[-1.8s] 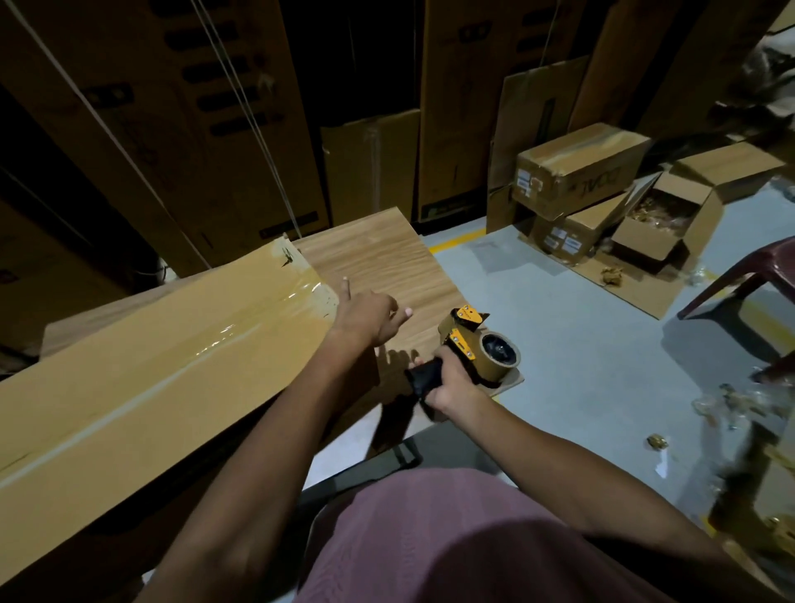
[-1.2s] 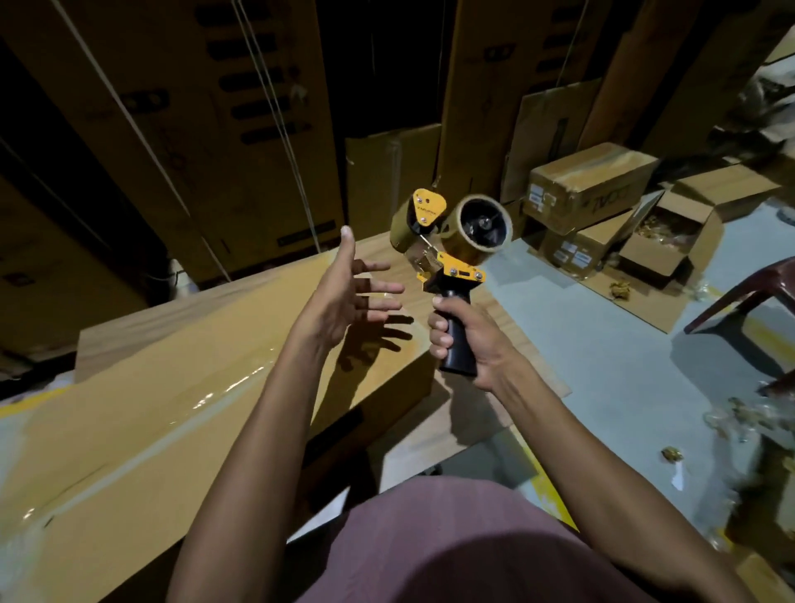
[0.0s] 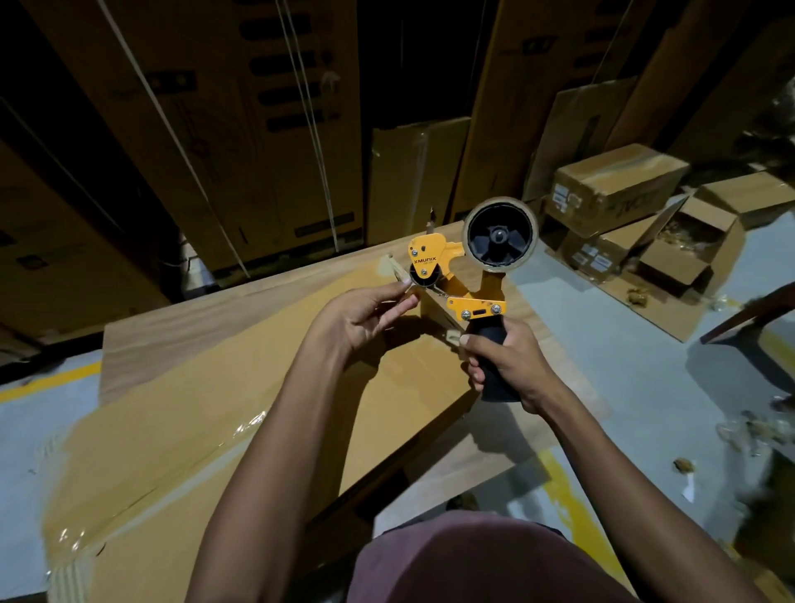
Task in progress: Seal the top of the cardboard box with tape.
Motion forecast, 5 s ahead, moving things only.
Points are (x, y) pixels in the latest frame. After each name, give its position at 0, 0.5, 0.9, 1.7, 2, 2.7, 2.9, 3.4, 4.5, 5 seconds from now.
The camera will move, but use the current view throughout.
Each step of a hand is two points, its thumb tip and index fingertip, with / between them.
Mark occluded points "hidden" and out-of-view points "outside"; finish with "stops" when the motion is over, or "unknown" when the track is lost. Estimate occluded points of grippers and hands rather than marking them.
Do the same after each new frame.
orange and black tape dispenser with brown tape roll: (475, 281) (447, 240) (435, 239) (432, 241) (439, 245) (453, 263) (455, 269) (478, 289) (513, 330) (527, 346)
left hand: (408, 290)/(413, 292) (380, 255)/(386, 234) (385, 249)/(385, 239) (389, 255)/(380, 252) (380, 253)/(381, 255) (398, 266)/(385, 264) (401, 270)/(385, 264) (415, 272)/(387, 256) (448, 315)/(454, 319) (453, 315)/(456, 317)
right hand: (459, 338)/(470, 339) (452, 297)/(462, 297) (438, 287)/(446, 295) (436, 288)/(447, 296) (447, 293)/(453, 297) (465, 312)/(473, 316) (470, 320)/(480, 324) (487, 342)/(497, 342) (518, 388)/(530, 391) (545, 403)/(560, 408)

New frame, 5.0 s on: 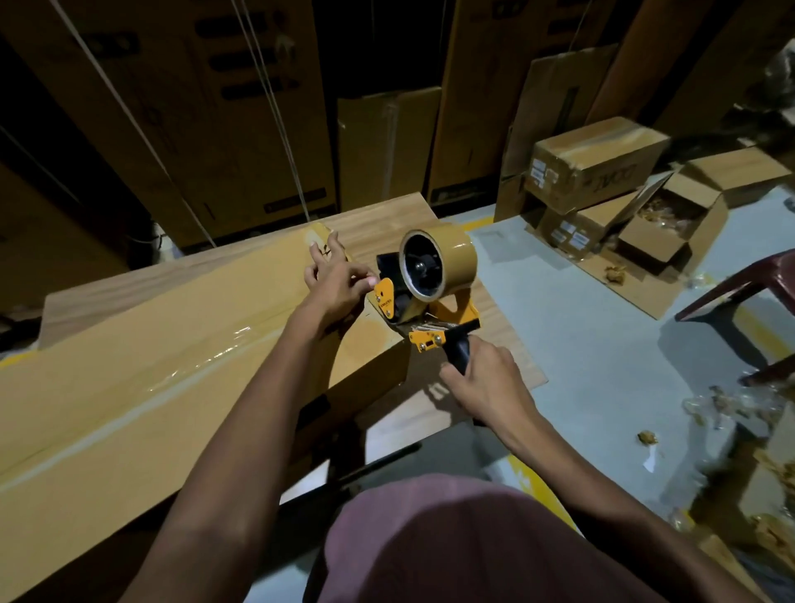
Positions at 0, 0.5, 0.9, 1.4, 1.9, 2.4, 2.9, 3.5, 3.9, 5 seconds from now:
orange and black tape dispenser with brown tape roll: (430, 306) (440, 306) (456, 335) (463, 344) (481, 355) (491, 367) (489, 372) (478, 370) (478, 370) (485, 372)
left hand: (371, 278)/(377, 282) (389, 304)/(394, 294) (392, 305)/(399, 304) (402, 321)/(413, 318) (401, 322)/(412, 325) (412, 343)/(426, 334) (413, 347)/(414, 349) (411, 330)/(411, 334) (400, 340)/(414, 325) (402, 332)/(411, 318)
right hand: (446, 362)/(458, 366) (444, 365)/(460, 371) (465, 398)/(476, 401) (470, 409)/(481, 410) (493, 419)/(499, 426) (495, 437)/(495, 442) (498, 439)/(501, 441) (493, 432)/(503, 440) (489, 426)/(503, 435) (496, 426)/(514, 438)

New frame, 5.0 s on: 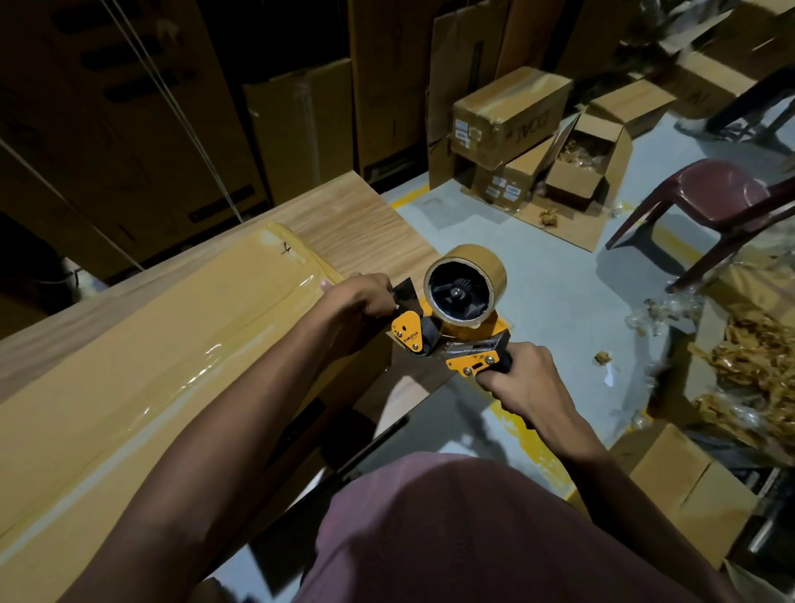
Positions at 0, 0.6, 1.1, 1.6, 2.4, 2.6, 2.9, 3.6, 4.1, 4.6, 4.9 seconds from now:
orange and black tape dispenser with brown tape roll: (460, 328) (453, 333) (459, 340) (457, 334) (471, 350) (485, 379) (484, 356) (440, 305) (442, 296) stops
left hand: (372, 310)/(377, 295) (372, 309)/(381, 310) (378, 316)/(393, 305) (389, 317)/(388, 318) (402, 320)/(393, 323) (405, 321)/(399, 326) (399, 323)/(403, 322) (413, 289)/(361, 244) (348, 287)/(310, 245) (324, 277)/(283, 230) (289, 252)/(261, 212)
right hand: (481, 375)/(498, 381) (478, 380)/(500, 385) (480, 392)/(491, 399) (479, 386)/(493, 391) (497, 399)/(513, 407) (490, 430)/(506, 445) (474, 413)/(469, 418) (415, 334)/(417, 341) (388, 286)/(383, 287) (366, 301)/(363, 324) (320, 262)/(338, 290)

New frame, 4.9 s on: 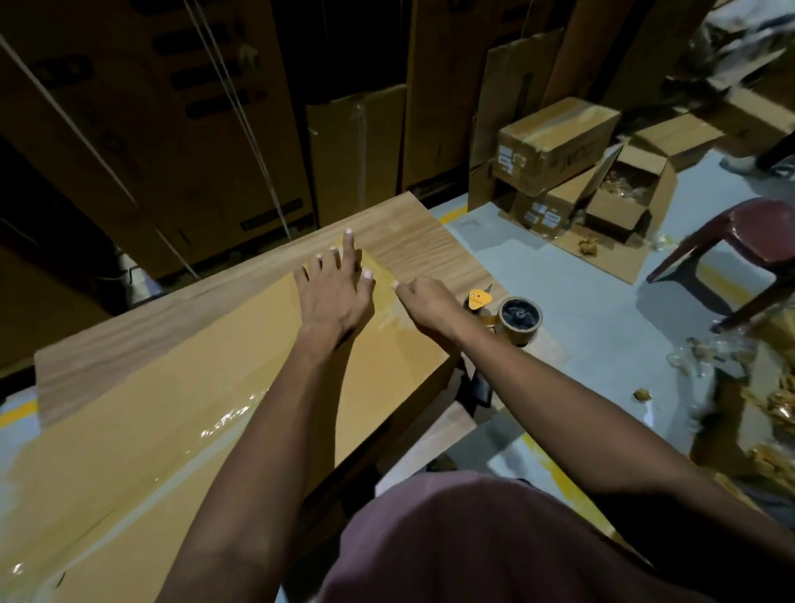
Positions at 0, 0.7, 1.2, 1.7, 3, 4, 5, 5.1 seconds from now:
long taped cardboard box: (236, 416) (236, 416) (236, 416) (236, 416) (236, 416) (274, 456) (246, 396) (255, 382)
left hand: (369, 271)/(346, 231) (364, 275)/(329, 245) (364, 279)/(330, 247) (366, 275)/(328, 247) (404, 346)/(383, 319) (387, 416)/(353, 392) (223, 379)/(153, 348) (228, 366)/(159, 339)
right hand: (396, 282)/(413, 311) (366, 257)/(366, 280) (357, 249)/(354, 266) (344, 240)/(341, 259) (460, 344)/(463, 322) (446, 355)/(443, 315) (321, 454)/(311, 403) (339, 424)/(321, 383)

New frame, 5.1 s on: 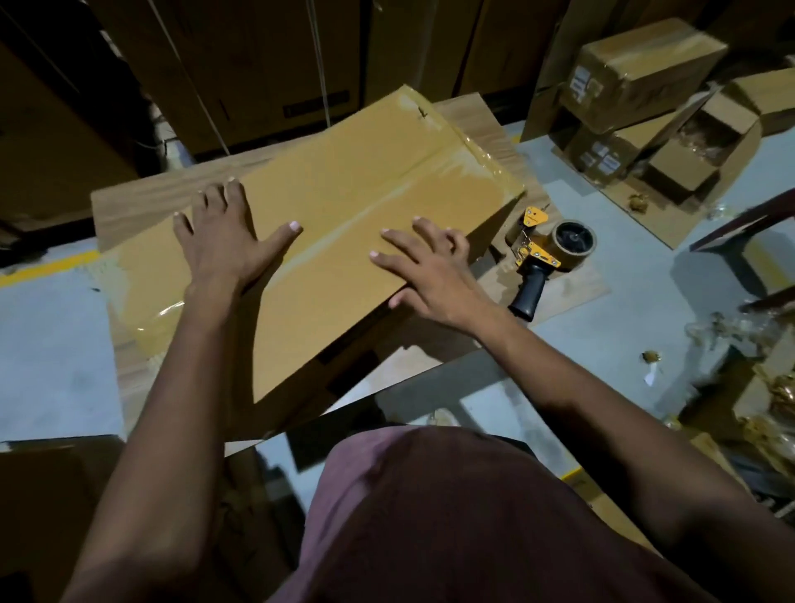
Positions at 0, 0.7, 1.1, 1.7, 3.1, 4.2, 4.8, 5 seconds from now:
orange and black tape dispenser with brown tape roll: (545, 250) (545, 250) (545, 250) (545, 250) (545, 250) (559, 247) (565, 133) (531, 116)
long taped cardboard box: (317, 242) (393, 214) (384, 213) (387, 196) (302, 355) (366, 207) stops
left hand: (294, 220)/(228, 183) (362, 230)/(299, 202) (357, 265)/(300, 227) (507, 216)/(497, 185) (421, 236)/(375, 205) (482, 230)/(449, 183) (475, 241)/(455, 198) (437, 150)/(442, 180)
right hand: (390, 297)/(378, 257) (422, 267)/(458, 234) (446, 210)/(472, 170) (382, 354)/(414, 284) (548, 304)/(536, 271) (531, 276)/(539, 272) (540, 202)/(565, 198) (525, 189)/(544, 185)

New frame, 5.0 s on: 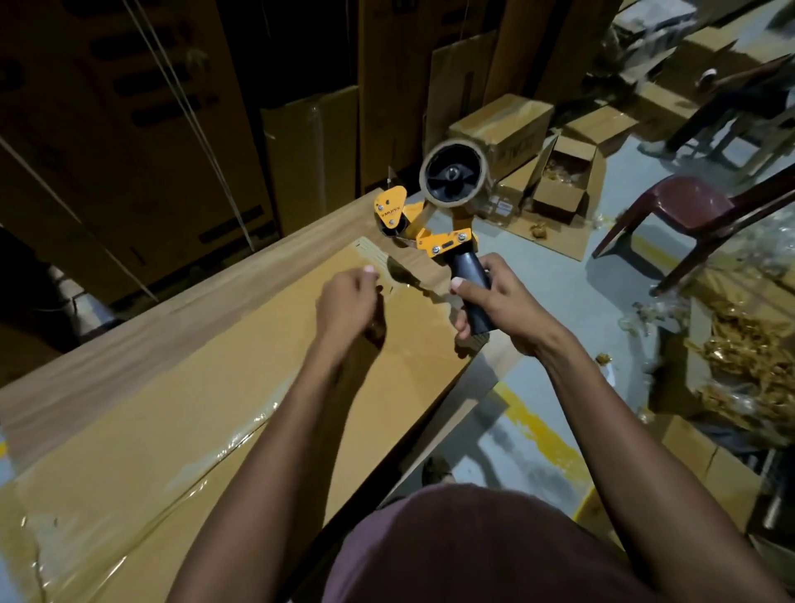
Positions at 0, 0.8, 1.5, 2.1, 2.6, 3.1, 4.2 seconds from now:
orange and black tape dispenser with brown tape roll: (437, 219) (429, 209) (419, 215) (413, 218) (409, 223) (430, 241) (459, 267)
left hand: (366, 265)/(378, 286) (371, 222)/(379, 221) (360, 235)/(358, 227) (362, 237)/(365, 230) (362, 234)/(352, 243) (364, 236)/(361, 236) (401, 264)/(371, 265)
right hand: (454, 282)/(469, 274) (447, 261)/(460, 251) (435, 263)/(451, 256) (431, 266)/(445, 257) (432, 269)/(446, 259) (454, 294)/(471, 283) (487, 331)/(492, 315)

